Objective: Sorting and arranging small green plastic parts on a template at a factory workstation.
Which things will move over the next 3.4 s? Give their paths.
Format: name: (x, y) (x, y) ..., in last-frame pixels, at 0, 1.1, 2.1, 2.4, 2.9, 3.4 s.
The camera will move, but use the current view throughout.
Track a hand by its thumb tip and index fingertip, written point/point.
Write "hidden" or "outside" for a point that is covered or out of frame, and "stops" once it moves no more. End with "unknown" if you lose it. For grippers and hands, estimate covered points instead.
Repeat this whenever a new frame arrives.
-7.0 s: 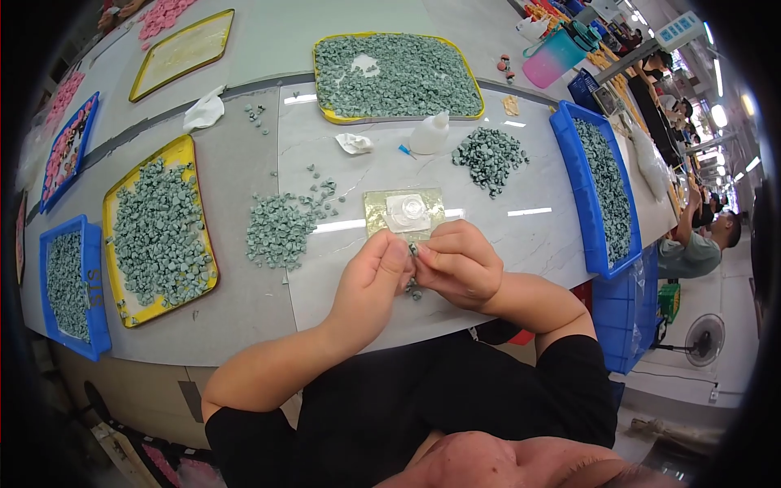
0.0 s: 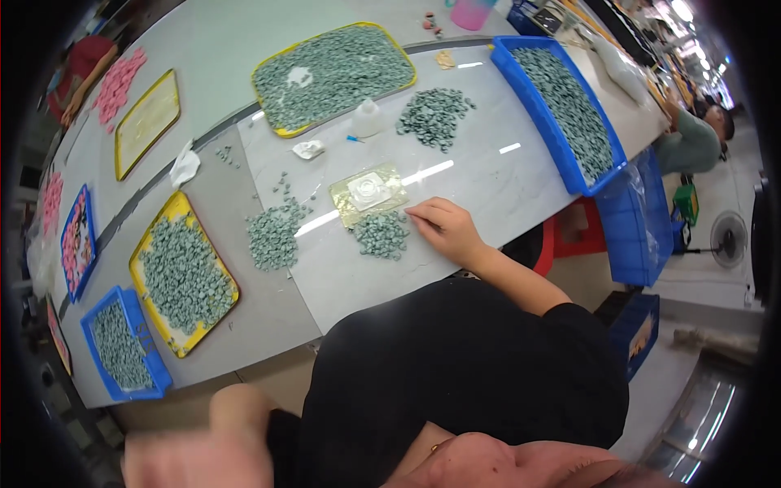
pile of small light green plastic parts: (275, 234) (248, 228) (253, 223) (263, 224) (241, 223) (269, 194)
right hand: (419, 220)/(413, 213) (437, 179)/(419, 169) (437, 174)/(425, 167) (439, 170)/(428, 164) (446, 163)/(438, 155) (457, 177)/(426, 150)

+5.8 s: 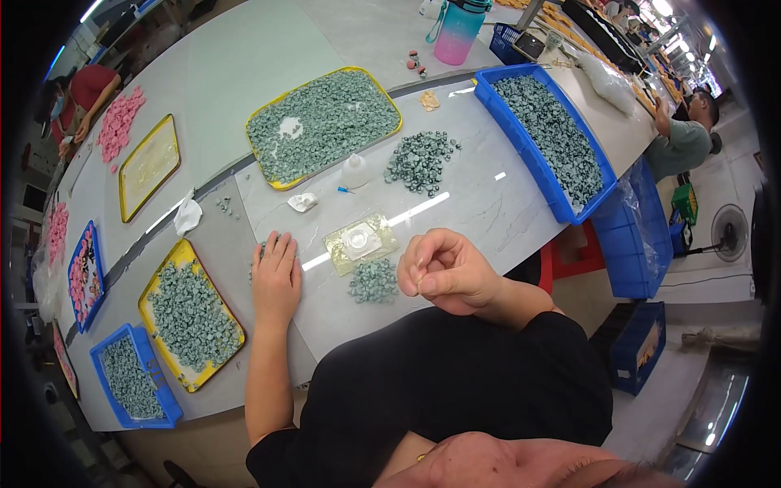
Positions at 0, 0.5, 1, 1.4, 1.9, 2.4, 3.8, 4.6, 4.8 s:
right hand: (424, 290)/(423, 260) (426, 287)/(431, 263) (439, 287)/(431, 255) (484, 283)/(464, 267) (450, 273)/(438, 286) (389, 292)/(427, 300) (392, 304)/(432, 313) unknown

